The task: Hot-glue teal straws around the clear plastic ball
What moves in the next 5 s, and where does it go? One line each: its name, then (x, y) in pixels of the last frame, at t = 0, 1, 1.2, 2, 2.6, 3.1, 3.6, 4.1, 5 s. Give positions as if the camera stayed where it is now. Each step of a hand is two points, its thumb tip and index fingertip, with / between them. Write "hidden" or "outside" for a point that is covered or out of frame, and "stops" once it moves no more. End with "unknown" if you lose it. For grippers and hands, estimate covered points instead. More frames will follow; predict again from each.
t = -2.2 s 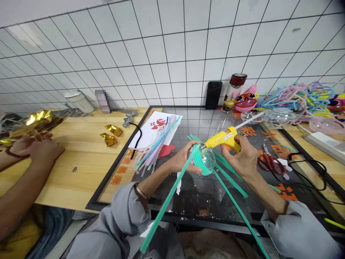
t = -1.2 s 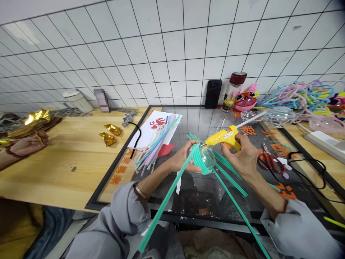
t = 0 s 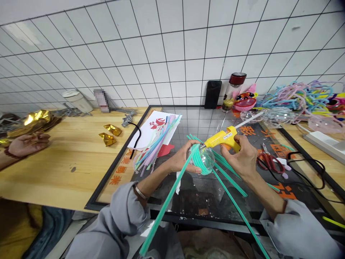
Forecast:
yellow hot glue gun: (224, 137) (224, 138) (224, 138) (225, 137) (224, 137) (231, 133) (230, 140) stops
right hand: (223, 145)/(230, 139) (223, 145)/(230, 139) (223, 146)/(229, 140) (223, 145)/(230, 139) (223, 145)/(230, 140) (227, 140)/(233, 139) (228, 144)/(237, 143) (206, 162)/(203, 146) (212, 172)/(202, 170)

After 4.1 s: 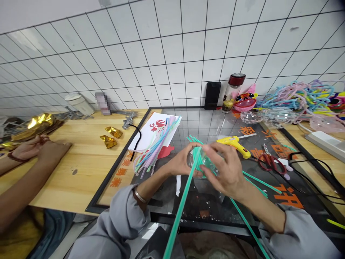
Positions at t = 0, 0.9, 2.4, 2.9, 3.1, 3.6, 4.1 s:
clear plastic ball wrapped with teal straws: (201, 160) (200, 160) (202, 160) (199, 155) (198, 153) (198, 151) (194, 148)
gold foil paper sheet: hidden hidden hidden hidden hidden (250, 257) (248, 201)
left hand: (202, 178)/(202, 147) (202, 178)/(205, 149) (201, 177)/(202, 150) (199, 168)/(196, 144) (199, 164)/(196, 141) (199, 163)/(195, 140) (193, 153)/(188, 136)
right hand: (205, 164)/(202, 147) (211, 173)/(201, 171) outside unknown

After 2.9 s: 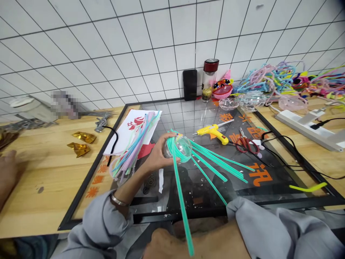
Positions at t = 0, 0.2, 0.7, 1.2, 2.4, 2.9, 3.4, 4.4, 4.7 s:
clear plastic ball wrapped with teal straws: (178, 148) (178, 147) (177, 145) (173, 142) stops
gold foil paper sheet: hidden hidden (214, 243) (223, 185) (205, 187) (210, 222) (201, 214) (183, 198) (189, 204)
left hand: (180, 161)/(175, 137) (180, 157)/(175, 134) (180, 156)/(174, 134) (171, 148)/(166, 130) (172, 146)/(167, 131) (171, 146)/(166, 131) (171, 146)/(166, 130) (175, 149)/(169, 132) (176, 151)/(170, 132)

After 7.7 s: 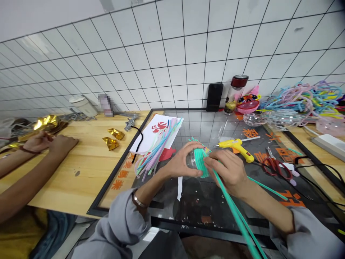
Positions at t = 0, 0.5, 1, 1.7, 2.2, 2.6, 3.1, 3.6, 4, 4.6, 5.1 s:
yellow hot glue gun: (235, 145) (235, 145) (235, 145) (235, 145) (235, 145) (235, 145) (235, 145) (235, 145) (235, 145) (232, 145) (232, 138)
left hand: (203, 176)/(205, 150) (203, 179)/(207, 152) (199, 184)/(206, 156) (200, 182)/(207, 153) (200, 178)/(205, 151) (200, 175)/(204, 150) (200, 173)/(202, 149) (202, 177)/(203, 148) (203, 181)/(203, 149) (201, 171)/(200, 147) (201, 170)/(200, 147)
right hand: (207, 164)/(204, 163) (215, 167)/(204, 165) (215, 153)/(210, 148) (207, 163)/(202, 151) (205, 167)/(203, 147) (205, 168)/(204, 148) (204, 170)/(205, 149) (202, 170)/(205, 149) (202, 170)/(205, 149) (231, 150)/(240, 148) (231, 146)/(237, 142)

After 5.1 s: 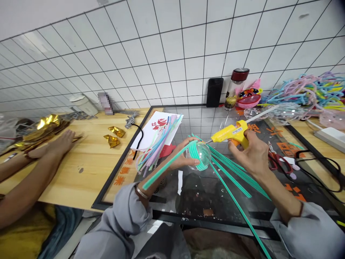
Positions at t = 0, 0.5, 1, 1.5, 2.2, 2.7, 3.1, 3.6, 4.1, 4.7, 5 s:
yellow hot glue gun: (232, 133) (226, 137) (224, 137) stops
right hand: (231, 141)/(237, 137) (224, 144)/(231, 139) (223, 145)/(230, 145) (221, 145)/(231, 147) (219, 145)/(232, 149) (219, 146)/(232, 150) stops

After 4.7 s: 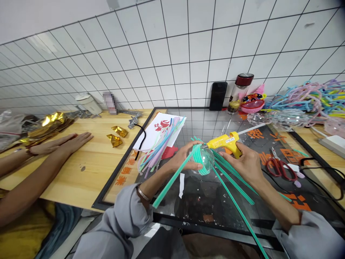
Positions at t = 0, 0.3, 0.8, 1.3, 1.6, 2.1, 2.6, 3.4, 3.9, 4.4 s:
yellow hot glue gun: (226, 142) (226, 142) (226, 142) (225, 143) (226, 143) (234, 138) (234, 139) (233, 141) stops
right hand: (220, 151)/(234, 157) (220, 151)/(233, 156) (220, 151)/(234, 156) (219, 153)/(231, 156) (219, 152)/(232, 156) (227, 145)/(239, 152) (226, 146)/(239, 152) (237, 148)/(240, 141) (237, 148)/(240, 140) (205, 170)/(193, 166)

